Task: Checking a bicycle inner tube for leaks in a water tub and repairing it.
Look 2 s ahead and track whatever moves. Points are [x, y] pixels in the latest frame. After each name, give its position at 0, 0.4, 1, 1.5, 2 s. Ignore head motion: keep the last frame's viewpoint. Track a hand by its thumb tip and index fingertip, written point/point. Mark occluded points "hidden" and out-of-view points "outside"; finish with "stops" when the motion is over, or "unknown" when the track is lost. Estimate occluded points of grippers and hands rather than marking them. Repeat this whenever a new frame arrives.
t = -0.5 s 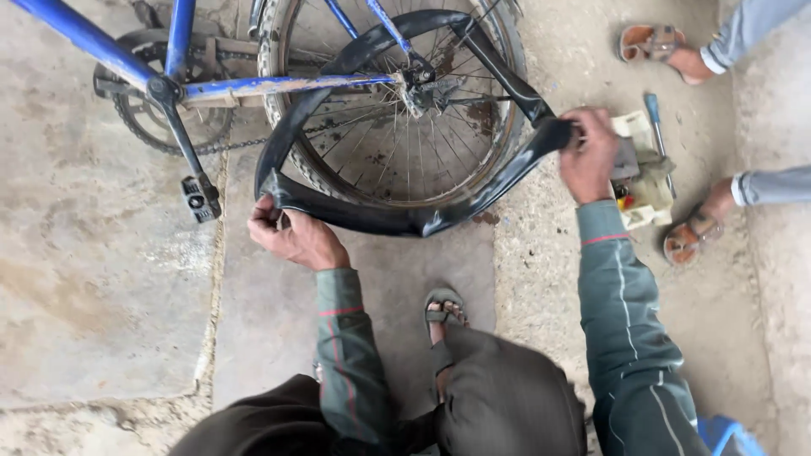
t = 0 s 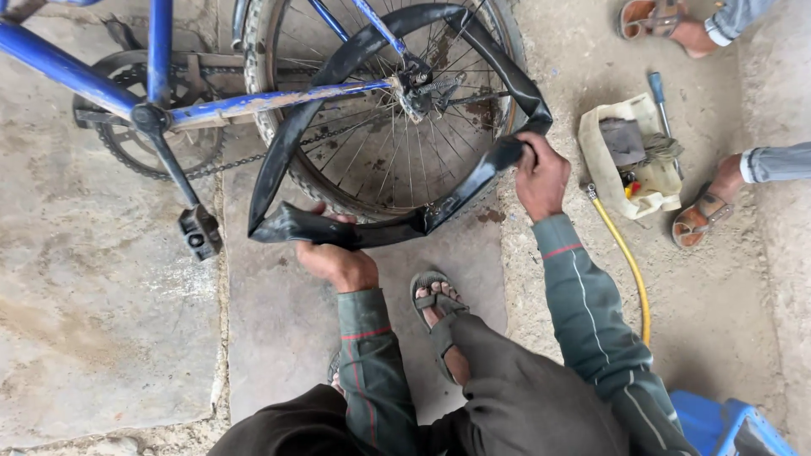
black bicycle inner tube: [419, 223] [367, 233] [379, 239] [377, 251] [359, 260]
left hand: [300, 227]/[317, 205] [179, 287]/[217, 232] [272, 239]/[262, 235] [298, 217]/[285, 205] [280, 198]/[273, 189]
right hand: [523, 149]/[516, 135] [461, 225]/[468, 203] [475, 214]/[487, 207] [474, 198]/[472, 200] [455, 214]/[456, 219]

